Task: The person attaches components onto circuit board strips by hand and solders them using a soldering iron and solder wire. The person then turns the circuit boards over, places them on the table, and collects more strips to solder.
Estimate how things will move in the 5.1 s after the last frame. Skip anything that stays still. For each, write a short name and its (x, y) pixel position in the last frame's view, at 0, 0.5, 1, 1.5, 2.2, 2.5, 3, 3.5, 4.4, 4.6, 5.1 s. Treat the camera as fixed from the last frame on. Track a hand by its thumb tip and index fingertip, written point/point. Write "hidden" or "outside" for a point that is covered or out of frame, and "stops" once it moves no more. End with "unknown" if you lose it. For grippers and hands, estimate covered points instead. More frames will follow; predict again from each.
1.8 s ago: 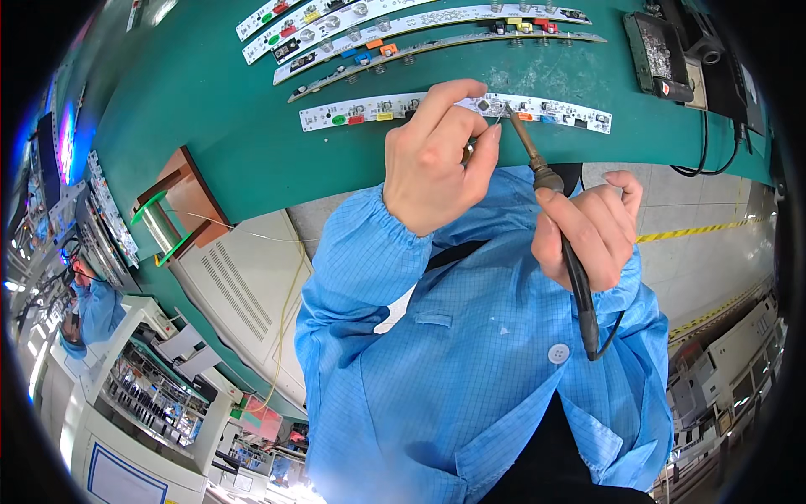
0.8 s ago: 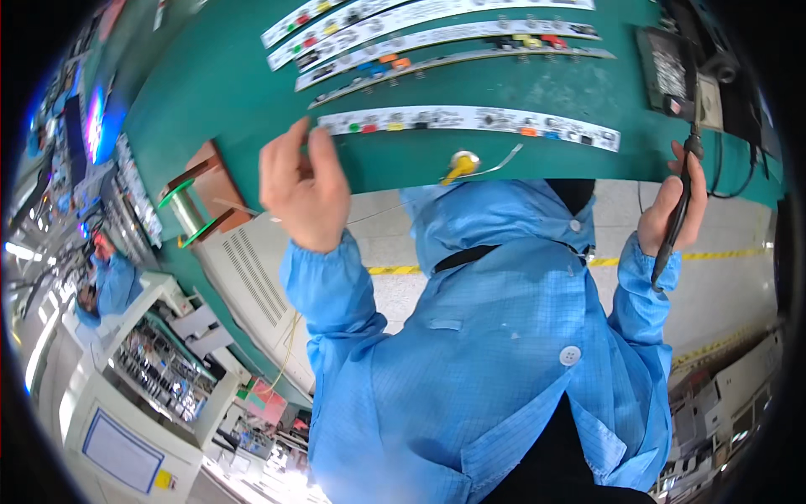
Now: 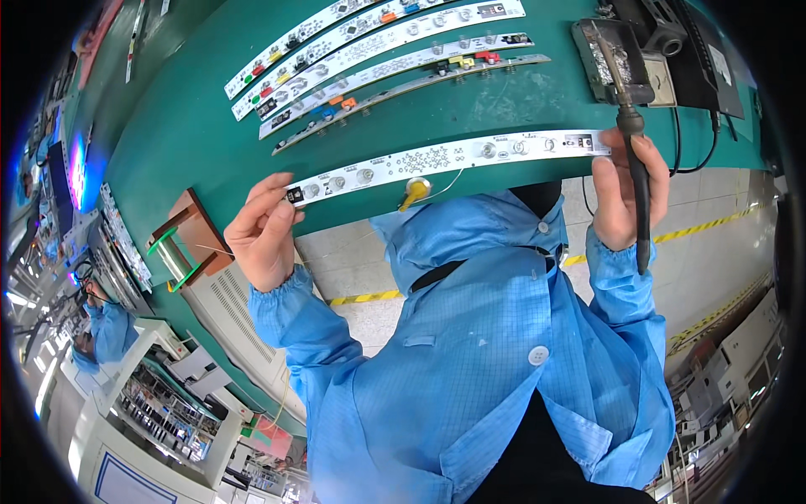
soldering iron: (632, 139) (630, 131) (646, 117) (611, 112) (632, 129) (638, 168) (644, 170) (602, 121) (570, 102) (572, 104) (619, 155)
white circuit board strip: (448, 156) (437, 160) (418, 119) hidden hidden hidden hidden hidden hidden hidden hidden
white circuit board strip: (405, 87) (405, 87) (405, 87) (405, 87) (438, 145) (401, 153) (331, 138) (403, 129) (403, 133) (402, 123) (413, 125)
left hand: (275, 211)/(270, 190) (289, 226)/(276, 198) (223, 175)/(232, 161) (209, 22)/(201, 19) (291, 180)/(291, 165) (229, 172)/(226, 150) (501, 116)/(547, 72) (551, 124)/(549, 99) (443, 203)/(446, 197) (435, 211)/(440, 200) (486, 160)/(490, 153)
right hand: (590, 164)/(631, 133) (602, 144)/(627, 114) (629, 144)/(647, 112) (578, 122)/(603, 88) (601, 141)/(629, 117) (577, 196)/(644, 188) (598, 191)/(648, 170) (568, 131)/(593, 101) (548, 108)/(551, 73) (544, 107)/(553, 74) (631, 168)/(618, 137)

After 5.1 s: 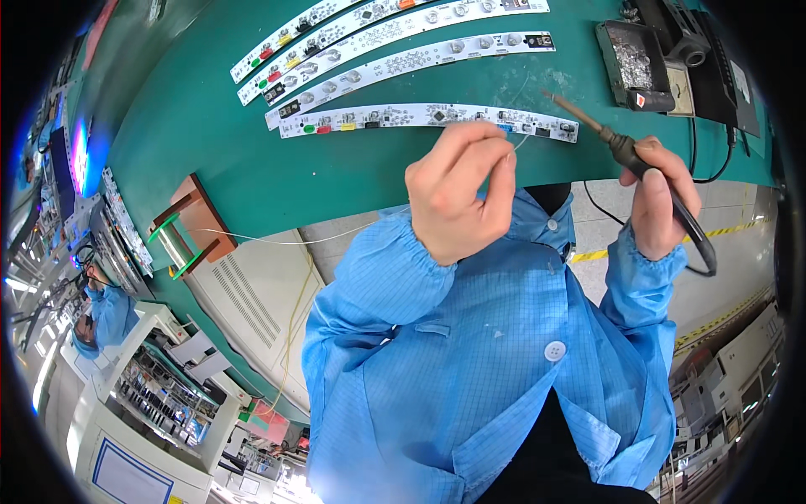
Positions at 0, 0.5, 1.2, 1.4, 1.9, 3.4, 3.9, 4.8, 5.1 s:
soldering iron: (636, 161) (625, 139) (624, 133) (625, 131) (651, 151) (648, 135) (653, 134) (669, 121) (670, 137)
white circuit board strip: (428, 116) (427, 116) (426, 117) (426, 116) (420, 117) (440, 127) (424, 129) (407, 49) outside
left hand: (501, 156)/(507, 149) (504, 148)/(499, 146) (507, 147)/(504, 148) (509, 148)/(504, 151) (337, 160)/(332, 153) (271, 178)/(259, 159) (281, 179)/(271, 161) (210, 131)/(226, 121) outside
right hand: (647, 176)/(636, 143) (626, 140)/(615, 124) (628, 132)/(612, 118) (632, 132)/(615, 118) (632, 156)/(645, 131) (605, 144)/(651, 134) (614, 137)/(655, 127) (643, 134)/(673, 108) (646, 149)/(675, 125)

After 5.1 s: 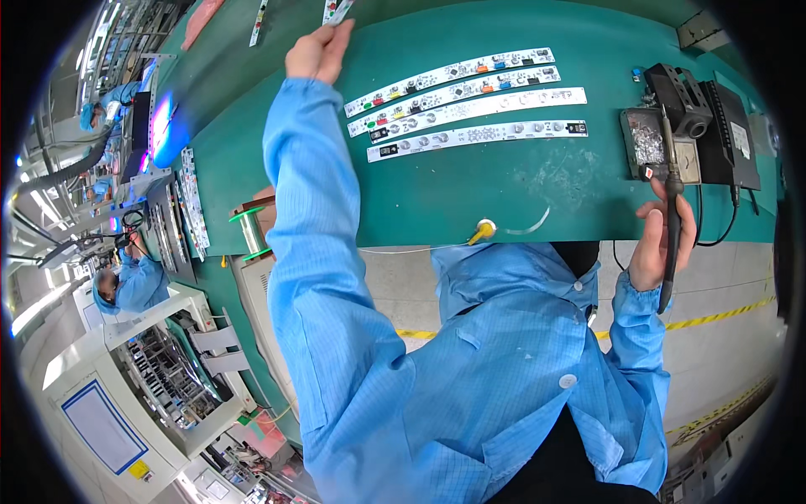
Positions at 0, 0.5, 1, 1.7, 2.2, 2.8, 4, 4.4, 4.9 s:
soldering iron: (673, 202) (613, 153) (597, 185) (655, 204) (672, 199) hidden (599, 201) (594, 180) (616, 228)
solder wire: (397, 252) (397, 252) (397, 252) (397, 252) (397, 252) hidden (396, 260) (383, 283) (413, 263)
white circuit board strip: (341, 9) outside outside stops
white circuit board strip: (479, 135) (479, 134) (395, 182) (485, 187) (255, 434) (255, 434) (475, 203) (478, 192) (483, 195)
left hand: (323, 24)/(334, 23) (366, 148)/(358, 157) (227, 222)/(237, 217) (595, 187)/(588, 172) unknown
right hand: (653, 214)/(677, 191) (587, 159)/(606, 123) (573, 193)/(594, 155) (631, 207)/(658, 181) (649, 208)/(674, 183) (651, 183)/(672, 158) (584, 209)/(593, 184) (581, 188)/(589, 157) (592, 256)/(617, 228)

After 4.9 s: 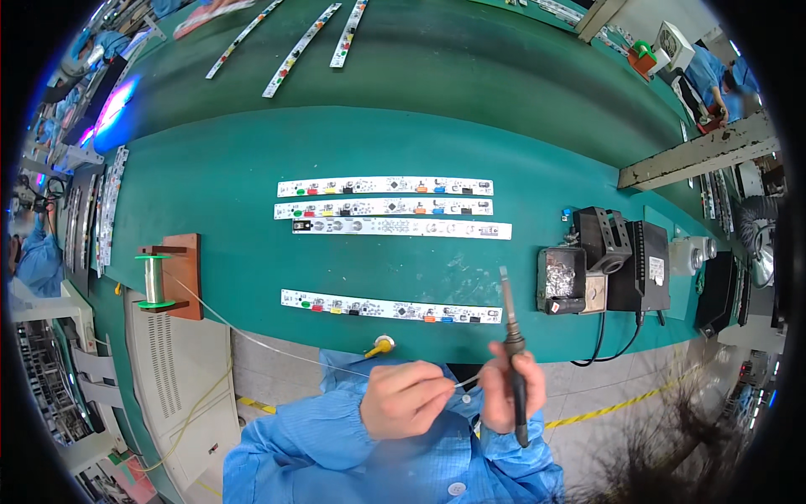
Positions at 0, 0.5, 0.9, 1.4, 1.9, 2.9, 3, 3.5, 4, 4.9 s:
soldering iron: (515, 353) (541, 340) (510, 322) (544, 349) (556, 340) (571, 321) (572, 322) (553, 336) (549, 339) (512, 336)
solder wire: (309, 360) (309, 348) (318, 348) (318, 348) (318, 348) (318, 348) (318, 348) (318, 348) (318, 348) (304, 341)
white circuit board strip: (390, 310) (394, 309) (392, 313) (402, 326) (411, 332) (422, 314) (428, 302) (416, 65) (397, 63) (397, 63)
white circuit board strip: (402, 227) (402, 227) (402, 227) (402, 227) (402, 227) (402, 227) (402, 227) (402, 227) (400, 234) (400, 301)
left hand: (445, 391)/(450, 383) (435, 349)/(434, 345) (294, 304)/(286, 287) (283, 309)/(273, 286) (285, 332)/(280, 305) (310, 319)/(306, 301) (298, 295)/(295, 278) (339, 95)/(335, 97) (397, 242)/(401, 230) (417, 344)/(427, 336)
right hand: (488, 376)/(517, 354) (531, 360)/(537, 334) (490, 327)/(505, 306) (508, 350)/(542, 355) (518, 347)/(555, 341) (540, 329)/(571, 315) (541, 330)/(572, 315) (525, 342)/(553, 329) (522, 344)/(546, 331) (494, 332)/(510, 316)

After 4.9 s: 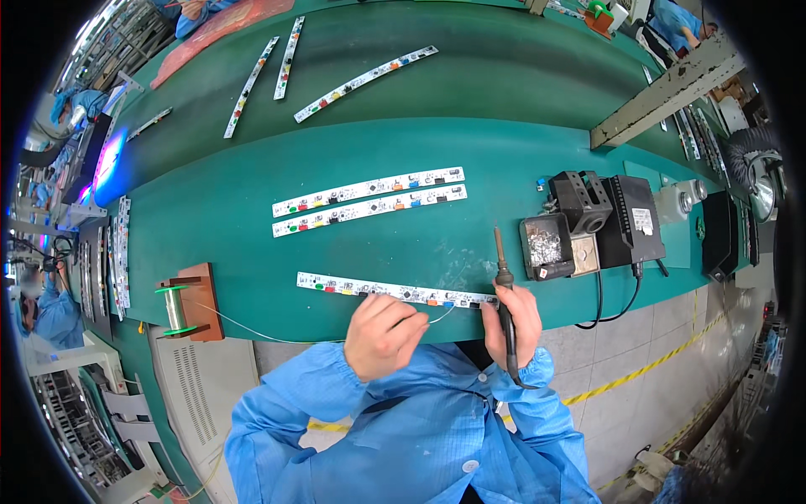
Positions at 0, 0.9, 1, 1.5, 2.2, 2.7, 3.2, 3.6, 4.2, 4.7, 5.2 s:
soldering iron: (506, 309) (532, 308) (531, 307) (530, 305) (555, 314) (544, 304) (542, 303) (547, 303) (550, 298) (564, 297) (547, 298)
white circuit board strip: (397, 292) (395, 296) (395, 296) (395, 296) (397, 296) (394, 294) (405, 298) (413, 301) (396, 301) (372, 98) (382, 71)
left hand: (417, 328)/(424, 319) (444, 321)/(436, 322) (446, 321)/(438, 322) (445, 318)/(441, 319) (447, 327)/(444, 322) (290, 291)/(285, 276) (296, 299)/(294, 286) (292, 307)/(289, 293) (298, 320)/(293, 296) (288, 128)/(294, 130) (351, 228)/(347, 209)
right hand: (489, 307)/(500, 289) (527, 311)/(522, 302) (526, 310)/(521, 301) (528, 307)/(521, 300) (556, 315)/(550, 308) (527, 317)/(541, 294) (519, 309)/(537, 297) (514, 319)/(546, 304) (525, 311)/(549, 296) (543, 310)/(567, 286) (528, 317)/(551, 291)

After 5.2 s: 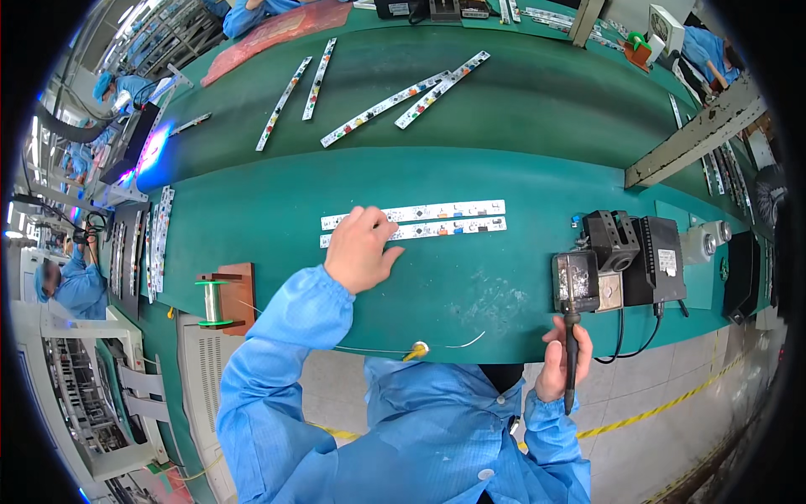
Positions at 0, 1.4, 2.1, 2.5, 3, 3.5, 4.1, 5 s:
soldering iron: (570, 330) (574, 355) (540, 349) (573, 328) (571, 344) (568, 341) (568, 341) (576, 351)
solder wire: (359, 349) (371, 350) (386, 355) (381, 353) (373, 361) (371, 361) (370, 360) (357, 355)
white circuit board strip: (413, 231) (448, 314) stops
left hand: (395, 247)/(393, 229) (488, 367)/(497, 357) (509, 388)/(510, 382) (490, 368)/(488, 365) (484, 347)/(476, 350) (485, 346)/(481, 349) (488, 345)/(483, 347) (434, 339)/(435, 327)
right hand: (551, 347)/(575, 324) (562, 357)/(565, 342) (519, 369)/(531, 338) (555, 343)/(567, 321) (560, 347)/(559, 338) (561, 343)/(557, 336) (562, 343)/(558, 336) (563, 355)/(576, 335)

